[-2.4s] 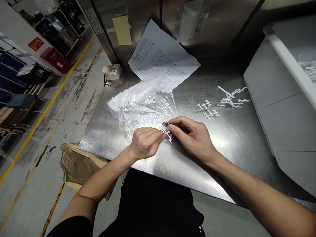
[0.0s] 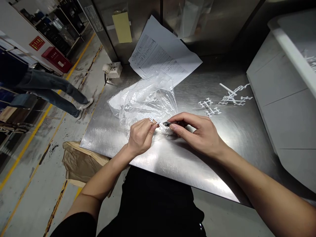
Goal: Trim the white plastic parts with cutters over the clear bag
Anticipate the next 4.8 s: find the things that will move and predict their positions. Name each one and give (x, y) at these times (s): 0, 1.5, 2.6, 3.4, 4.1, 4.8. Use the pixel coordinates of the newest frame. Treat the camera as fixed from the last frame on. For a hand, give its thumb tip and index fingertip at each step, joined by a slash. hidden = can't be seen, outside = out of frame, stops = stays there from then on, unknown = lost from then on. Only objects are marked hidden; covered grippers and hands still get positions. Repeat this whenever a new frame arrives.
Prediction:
small metal cutters: (167, 124) (164, 125) (175, 112) (177, 110) (178, 109) (183, 102)
white plastic sprue with long stem: (233, 93) (233, 93) (233, 93) (233, 93) (235, 88) (232, 59)
white plastic sprue with parts: (239, 101) (239, 101) (239, 101) (239, 101) (239, 101) (235, 72)
left hand: (155, 125)/(156, 130) (155, 124)/(155, 127) (72, 182)/(70, 185) (227, 97)/(223, 95) (225, 83)/(223, 85) (224, 70)/(207, 75)
right hand: (170, 125)/(168, 124) (166, 125)/(165, 128) (168, 118)/(176, 111) (184, 106)/(183, 110) (175, 111)/(173, 107) (183, 106)/(179, 100)

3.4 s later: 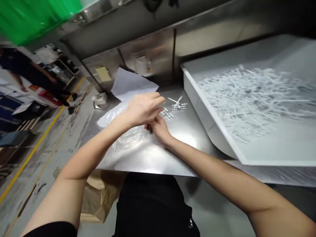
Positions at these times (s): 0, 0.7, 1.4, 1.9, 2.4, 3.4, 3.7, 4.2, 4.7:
small metal cutters: (145, 120) (146, 119) (148, 113) (146, 113) (171, 96) (168, 96) (167, 96) (152, 105) (137, 131)
white plastic sprue with long stem: (177, 103) (180, 101) (168, 87) (166, 88) (164, 89) (159, 95) (158, 93) (138, 122) (136, 140)
white plastic sprue with parts: (181, 107) (181, 107) (169, 93) (167, 93) (166, 95) (164, 100) (159, 102) (152, 104) (152, 104)
left hand: (161, 107)/(162, 106) (173, 99)/(173, 100) (165, 93)/(160, 96) (160, 89)/(158, 93) (159, 94)/(156, 99) (158, 95)/(157, 102) (159, 92)/(157, 100) (137, 121)/(139, 124) (133, 141)/(137, 145)
right hand: (146, 116)/(149, 119) (144, 120)/(143, 118) (148, 116)/(145, 113) (146, 115)/(144, 111) (166, 96)/(165, 92) (168, 96)/(168, 95) (168, 97)/(168, 96) (152, 108)/(151, 103) (138, 133)/(137, 132)

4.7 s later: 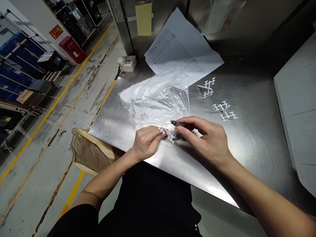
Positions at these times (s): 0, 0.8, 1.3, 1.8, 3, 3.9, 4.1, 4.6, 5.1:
small metal cutters: (175, 123) (172, 127) (173, 124) (170, 128) (175, 123) (172, 127) (172, 127) (172, 127) (170, 129)
white plastic sprue with long stem: (167, 133) (170, 135) (171, 133) (171, 135) (161, 128) (166, 128) stops
left hand: (164, 134)/(167, 138) (167, 136)/(169, 140) (167, 135)/(169, 136) (166, 134)/(168, 138) (159, 127)/(161, 134) (161, 127)/(163, 130) stops
right hand: (177, 127)/(176, 123) (174, 129)/(172, 128) (174, 125)/(174, 128) (171, 131)/(171, 130) (176, 124)/(176, 125) (174, 128)/(172, 129) (174, 127)/(173, 130) (174, 129)/(173, 130) (172, 130)/(172, 132)

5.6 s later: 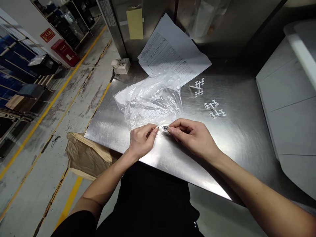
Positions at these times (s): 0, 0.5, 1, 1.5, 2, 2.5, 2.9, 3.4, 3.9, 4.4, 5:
white plastic sprue with long stem: (161, 129) (166, 132) (167, 133) (167, 133) (167, 133) (167, 134) (168, 135) (167, 132) (161, 129) stops
left hand: (157, 129)/(159, 129) (161, 133)/(163, 136) (162, 135)/(164, 138) (162, 136)/(165, 136) (162, 135)/(165, 136) (162, 135)/(164, 137) (163, 135)/(165, 136) (162, 134)/(164, 134) (153, 128)/(157, 129) stops
right hand: (168, 127)/(168, 132) (169, 124)/(170, 125) (169, 126)/(168, 127) (169, 126)/(168, 128) (168, 128)/(168, 128) (167, 129)/(168, 130) (168, 128)/(169, 131) (168, 124)/(170, 129) stops

